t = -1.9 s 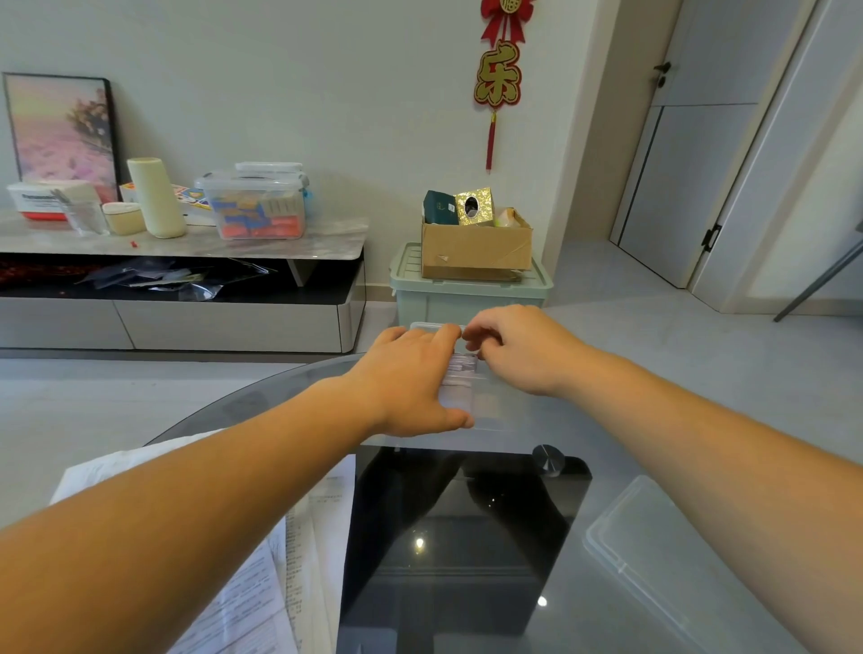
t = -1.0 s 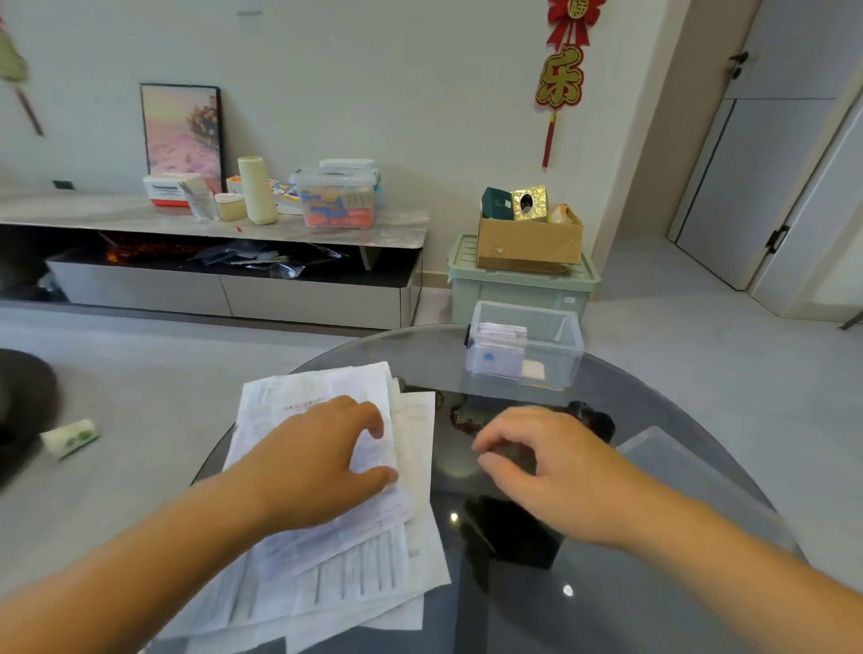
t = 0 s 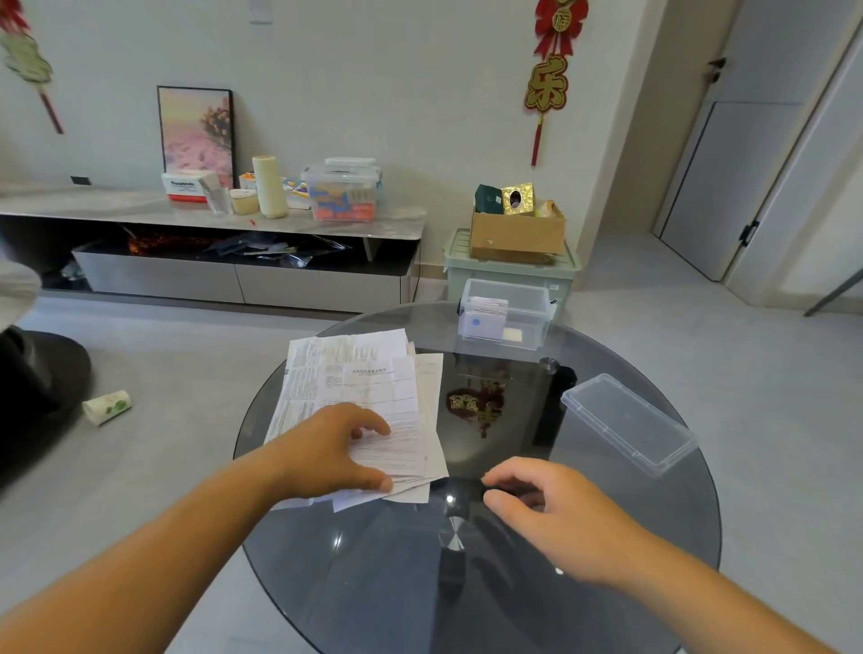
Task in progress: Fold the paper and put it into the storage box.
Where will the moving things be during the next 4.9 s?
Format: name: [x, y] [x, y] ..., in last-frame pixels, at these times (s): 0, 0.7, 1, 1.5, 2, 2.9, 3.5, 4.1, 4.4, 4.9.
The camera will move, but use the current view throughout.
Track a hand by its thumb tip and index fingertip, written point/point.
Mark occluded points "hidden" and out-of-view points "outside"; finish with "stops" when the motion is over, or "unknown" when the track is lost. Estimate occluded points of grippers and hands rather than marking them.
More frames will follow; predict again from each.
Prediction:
small white printed paper slip: [388, 422] [514, 456] [517, 476] [501, 486] [503, 502] [520, 491] [521, 492] [523, 497] [519, 508] [527, 499]
left hand: [393, 476]/[391, 434] [523, 501]/[522, 496] [504, 496]/[492, 483] [488, 503]/[474, 410] [501, 501]/[492, 431] [521, 471]/[508, 502] [518, 520]/[474, 493] [528, 504]/[523, 447] [524, 504]/[501, 483] [547, 535]/[533, 544]
right hand: [486, 491]/[479, 485] [521, 528]/[514, 485] [567, 486]/[555, 479] [527, 493]/[545, 436] [525, 539]/[517, 503] [528, 535]/[517, 497] [530, 516]/[546, 454] [549, 514]/[531, 479] [519, 541]/[517, 486] [533, 531]/[532, 526]

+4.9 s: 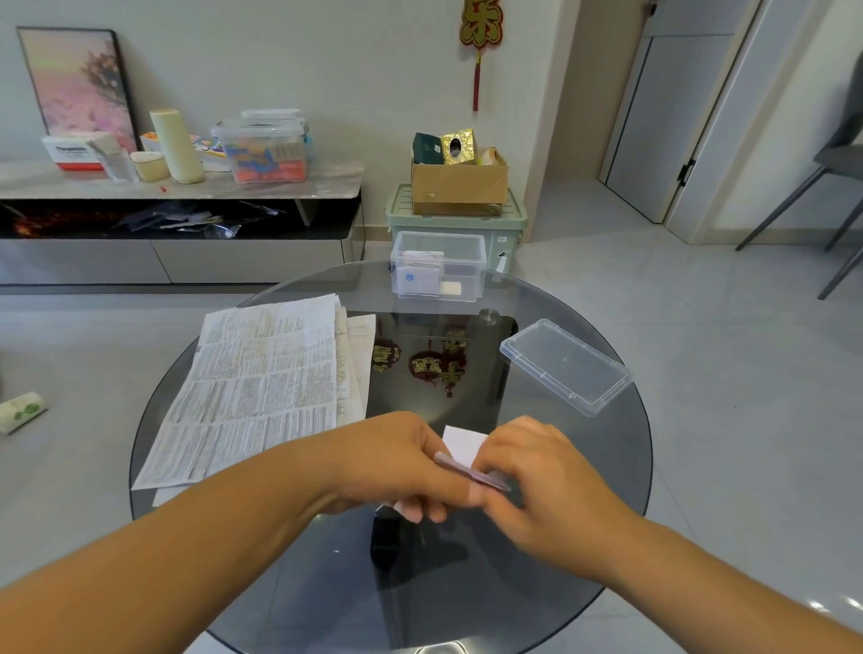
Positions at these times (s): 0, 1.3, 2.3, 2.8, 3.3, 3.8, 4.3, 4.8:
small white printed paper slip: [468, 454] [466, 462] [459, 470] [463, 460] [466, 458] [470, 461] [442, 276] [433, 235]
left hand: [477, 492]/[466, 501] [462, 483]/[456, 426] [449, 466]/[460, 460] [473, 470]/[450, 465] [478, 463]/[460, 439] [478, 468]/[462, 441] [457, 282]/[446, 278] [439, 281]/[421, 254]
right hand: [465, 488]/[466, 482] [467, 490]/[471, 432] [447, 532]/[454, 480] [470, 451]/[490, 474] [472, 459]/[474, 441] [475, 472]/[477, 448] [452, 277]/[457, 281] [442, 230]/[442, 235]

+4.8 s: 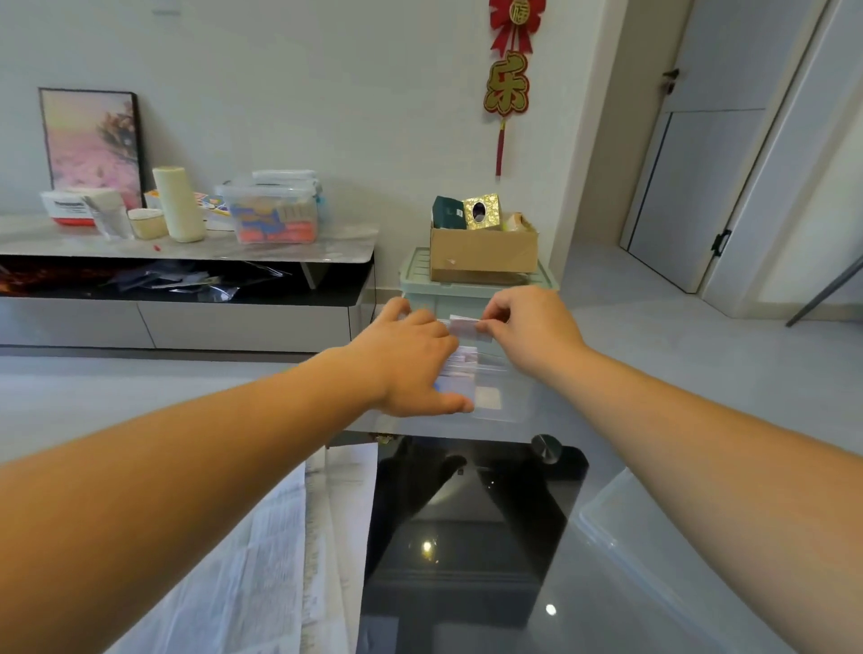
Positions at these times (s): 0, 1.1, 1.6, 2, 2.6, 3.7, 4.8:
small white printed paper slip: [467, 326] [467, 342] [465, 345] [470, 349] hidden hidden hidden
large white printed leaflet: [243, 580] [243, 580] [243, 580] [243, 580] [243, 580] [243, 580] [168, 583]
left hand: [476, 398]/[448, 351] [475, 409]/[470, 349] [478, 402]/[468, 345] [475, 404]/[472, 339] [466, 404]/[468, 339] [476, 405]/[463, 363] outside/[274, 602]
right hand: [479, 319]/[479, 327] [482, 337]/[468, 344] [481, 339]/[462, 340] [478, 334]/[464, 340] [485, 315]/[477, 329] [457, 296]/[470, 342] outside

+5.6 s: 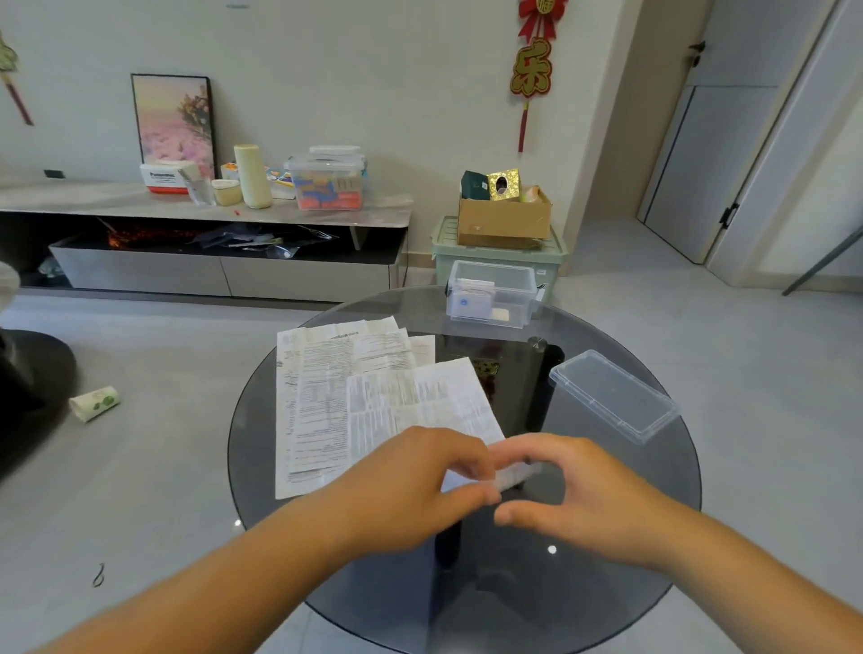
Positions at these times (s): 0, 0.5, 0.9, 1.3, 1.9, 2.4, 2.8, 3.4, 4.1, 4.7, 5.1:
large white printed leaflet: [418, 411] [472, 453] [468, 424] [463, 435] [477, 444] [499, 463] [499, 462] [498, 469] [508, 494] [515, 477] [510, 482]
left hand: [502, 485]/[497, 487] [432, 500]/[434, 491] [437, 427]/[414, 399] [453, 465]/[425, 405] [452, 446]/[444, 421] [475, 503]/[466, 481] [488, 477]/[460, 434] [495, 484]/[482, 410] [489, 467]/[506, 456] [531, 511]/[515, 517] [514, 489]/[475, 495]
right hand: [489, 512]/[477, 456] [552, 475]/[561, 485] [515, 444]/[552, 372] [504, 461]/[493, 440] [484, 513]/[491, 453] [530, 494]/[514, 496] [537, 477]/[549, 426] [527, 502]/[505, 479] [525, 583]/[519, 472] [542, 498]/[536, 508] [534, 480]/[548, 427]

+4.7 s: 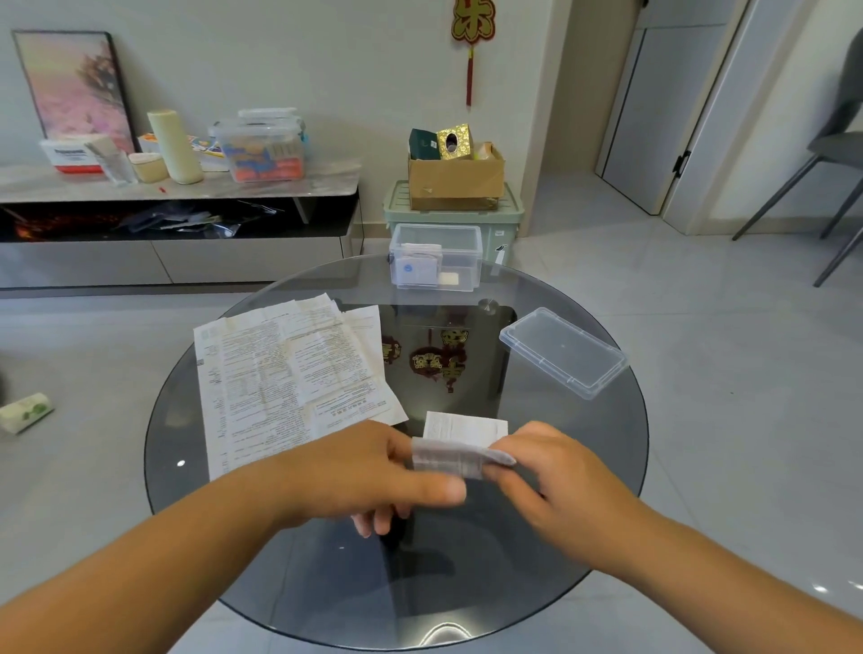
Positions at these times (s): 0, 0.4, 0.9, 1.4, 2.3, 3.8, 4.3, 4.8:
large white printed leaflet: [462, 445] [462, 449] [458, 451] [468, 447] [465, 461] [470, 468] [458, 449] [459, 453]
left hand: [465, 483]/[452, 491] [459, 458]/[417, 470] [443, 455]/[417, 465] [457, 451]/[467, 425] [474, 479]/[468, 431] [444, 448]/[456, 479] [468, 456]/[429, 489] [455, 452]/[419, 478]
right hand: [484, 466]/[480, 477] [478, 448]/[492, 391] [460, 463]/[468, 413] [459, 464]/[471, 411] [492, 456]/[469, 460] [463, 544]/[464, 469] [468, 442]/[465, 451] [472, 442]/[474, 442]

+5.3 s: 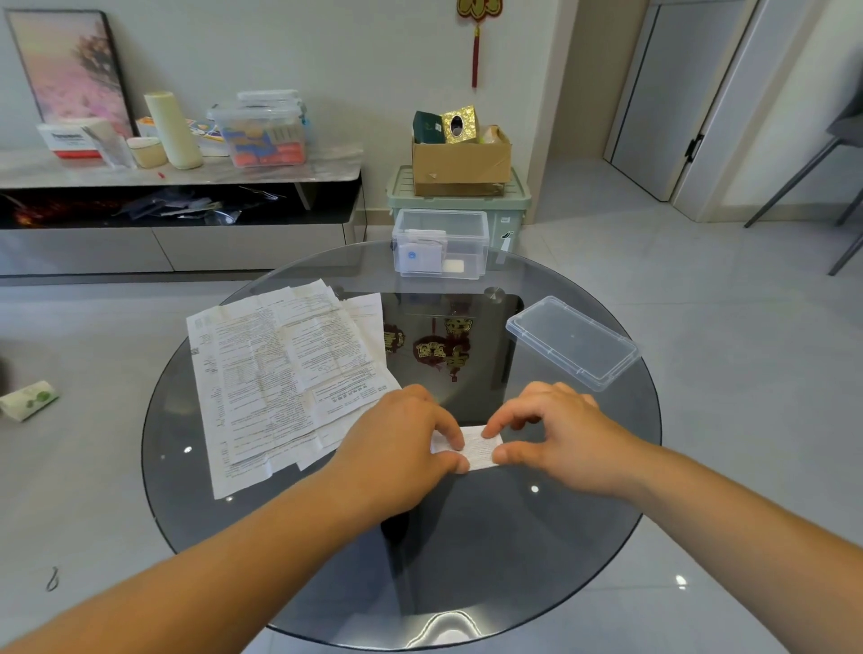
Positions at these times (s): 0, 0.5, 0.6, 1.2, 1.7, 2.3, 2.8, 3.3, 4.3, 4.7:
large white printed leaflet: [471, 446] [471, 445] [470, 441] [443, 193] [432, 214] [430, 213] [429, 215] [433, 221] [441, 233] [428, 225]
left hand: [475, 458]/[465, 439] [467, 466]/[453, 431] [470, 462]/[454, 425] [433, 234]/[410, 199] [443, 267]/[431, 238] [440, 269]/[432, 238] [442, 274]/[435, 239] [444, 270]/[440, 234] [445, 265]/[443, 229] [433, 250]/[428, 207]
right hand: [483, 452]/[481, 436] [483, 450]/[466, 412] [477, 440]/[470, 423] [459, 188]/[458, 189] [446, 212]/[446, 212] [452, 209]/[444, 214] [449, 215]/[444, 218] [452, 218]/[441, 222] [447, 217]/[436, 232] [449, 202]/[439, 202]

